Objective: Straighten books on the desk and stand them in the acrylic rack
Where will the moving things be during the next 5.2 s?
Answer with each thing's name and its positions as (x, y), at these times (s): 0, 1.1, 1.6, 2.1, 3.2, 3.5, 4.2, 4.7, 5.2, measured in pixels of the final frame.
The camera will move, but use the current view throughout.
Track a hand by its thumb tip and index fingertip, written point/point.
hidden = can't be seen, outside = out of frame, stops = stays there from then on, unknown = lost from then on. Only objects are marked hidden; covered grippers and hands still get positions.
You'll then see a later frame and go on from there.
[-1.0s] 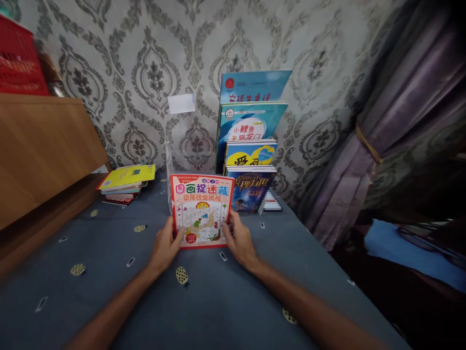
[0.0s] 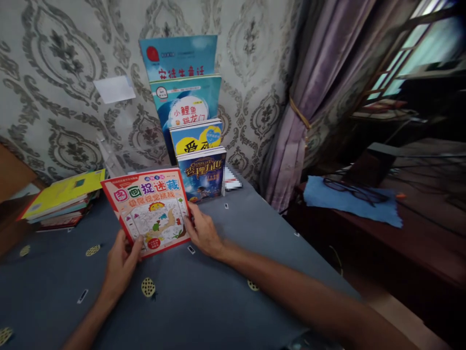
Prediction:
red-bordered hidden-picture book: (152, 214) (151, 213) (154, 211) (157, 211) (146, 207) (147, 215) (147, 202) (138, 189) (120, 153)
left hand: (144, 235)/(138, 235) (147, 235)/(139, 231) (145, 234)/(139, 232) (142, 235)/(140, 230) (133, 232)/(129, 225) (132, 231)/(124, 227) (129, 216)/(123, 215) (115, 201)/(113, 196) (78, 166)/(88, 159)
right hand: (186, 218)/(181, 203) (186, 219)/(180, 202) (187, 218)/(181, 203) (185, 218)/(181, 204) (180, 215)/(174, 205) (179, 212)/(172, 203) (175, 194)/(173, 194) (168, 180)/(160, 179) (152, 142)/(140, 137)

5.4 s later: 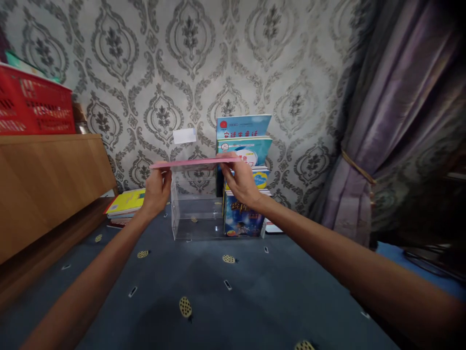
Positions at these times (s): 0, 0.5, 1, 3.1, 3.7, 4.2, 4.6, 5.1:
red-bordered hidden-picture book: (197, 162) (193, 148) (192, 149) (184, 137) (186, 139) (193, 149) stops
left hand: (170, 171)/(170, 172) (172, 152)/(169, 148) (174, 152)/(171, 148) (175, 149)/(173, 139) (176, 151)/(175, 141) (181, 157)/(184, 149) stops
right hand: (221, 165)/(214, 162) (217, 146)/(214, 145) (216, 148)/(213, 145) (222, 135)/(216, 118) (240, 200)/(230, 190) (229, 250)/(221, 242) (230, 253)/(223, 249) (230, 253)/(222, 254)

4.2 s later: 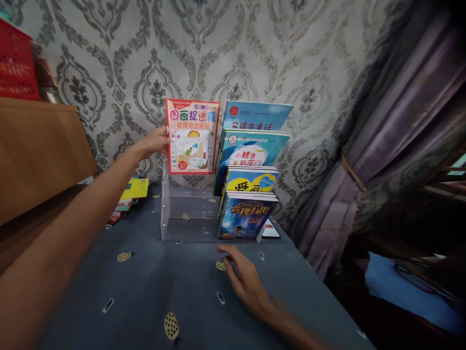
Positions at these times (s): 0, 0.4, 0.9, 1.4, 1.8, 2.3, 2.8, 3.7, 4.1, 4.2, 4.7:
left hand: (176, 145)/(180, 136) (176, 144)/(183, 134) (175, 145)/(182, 133) (174, 147)/(182, 133) (175, 147)/(180, 132) (177, 143)/(179, 132) (177, 141)/(181, 129) (178, 140)/(180, 129) (176, 141)/(179, 131) (176, 142)/(179, 132) (154, 143)/(155, 133)
right hand: (225, 260)/(216, 250) (225, 262)/(217, 255) (225, 262)/(215, 262) stops

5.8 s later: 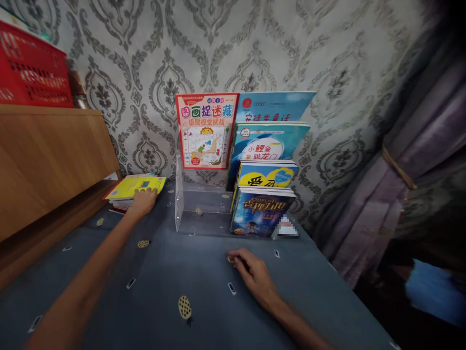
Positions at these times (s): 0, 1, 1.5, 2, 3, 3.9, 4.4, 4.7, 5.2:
yellow book with red spine: (137, 187) (133, 209) (133, 236) (147, 258) (192, 332) (251, 321) (251, 319) (248, 313) (249, 315)
left hand: (155, 194)/(156, 193) (123, 240)/(135, 229) (111, 237)/(115, 228) unknown
right hand: (234, 257)/(226, 258) (233, 258)/(226, 260) (233, 259)/(225, 259) (234, 260)/(226, 261) (237, 269)/(226, 265) (240, 274)/(232, 260) (253, 267)/(245, 255) stops

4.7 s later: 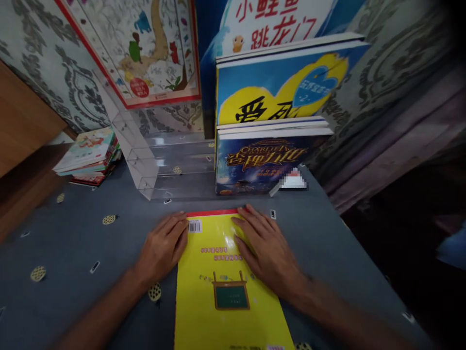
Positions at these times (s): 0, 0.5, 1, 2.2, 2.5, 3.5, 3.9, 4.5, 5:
yellow book with red spine: (227, 287) (227, 290) (227, 291) (187, 298) (190, 304) (191, 310) (186, 310) (176, 313) (176, 312)
left hand: (187, 230)/(194, 222) (188, 230)/(193, 225) (189, 232)/(196, 226) (200, 238)/(206, 222) (208, 244)/(216, 227) (243, 278)/(247, 253) (248, 283)/(246, 257) (238, 286)/(238, 273) (239, 285)/(237, 272)
right hand: (238, 236)/(231, 221) (240, 232)/(231, 220) (242, 228)/(231, 220) (240, 225)/(229, 219) (239, 225)/(227, 222) (246, 221)/(235, 218) (249, 219)/(239, 217) (246, 228)/(234, 225) (249, 229)/(235, 225)

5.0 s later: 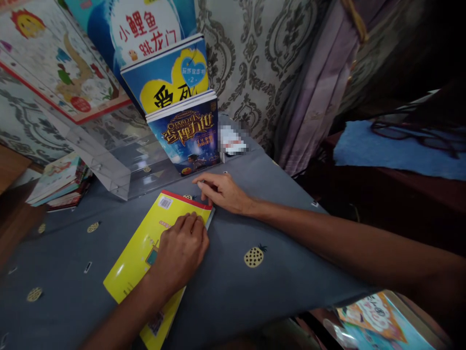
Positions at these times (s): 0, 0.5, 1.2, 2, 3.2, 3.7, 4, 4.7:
yellow book with red spine: (157, 261) (160, 259) (163, 260) (171, 265) (175, 234) (172, 235) (171, 234) (167, 232)
left hand: (203, 227)/(204, 222) (202, 226)/(202, 221) (167, 204)/(167, 195) (152, 207)/(149, 210) (139, 202)/(141, 203) (179, 196)/(186, 187) (185, 204)/(194, 195) (204, 284)/(204, 250)
right hand: (198, 185)/(191, 187) (195, 201)/(187, 202) (204, 231)/(190, 219) (199, 217)/(204, 217) (191, 198)/(183, 192) (191, 188)/(183, 182) stops

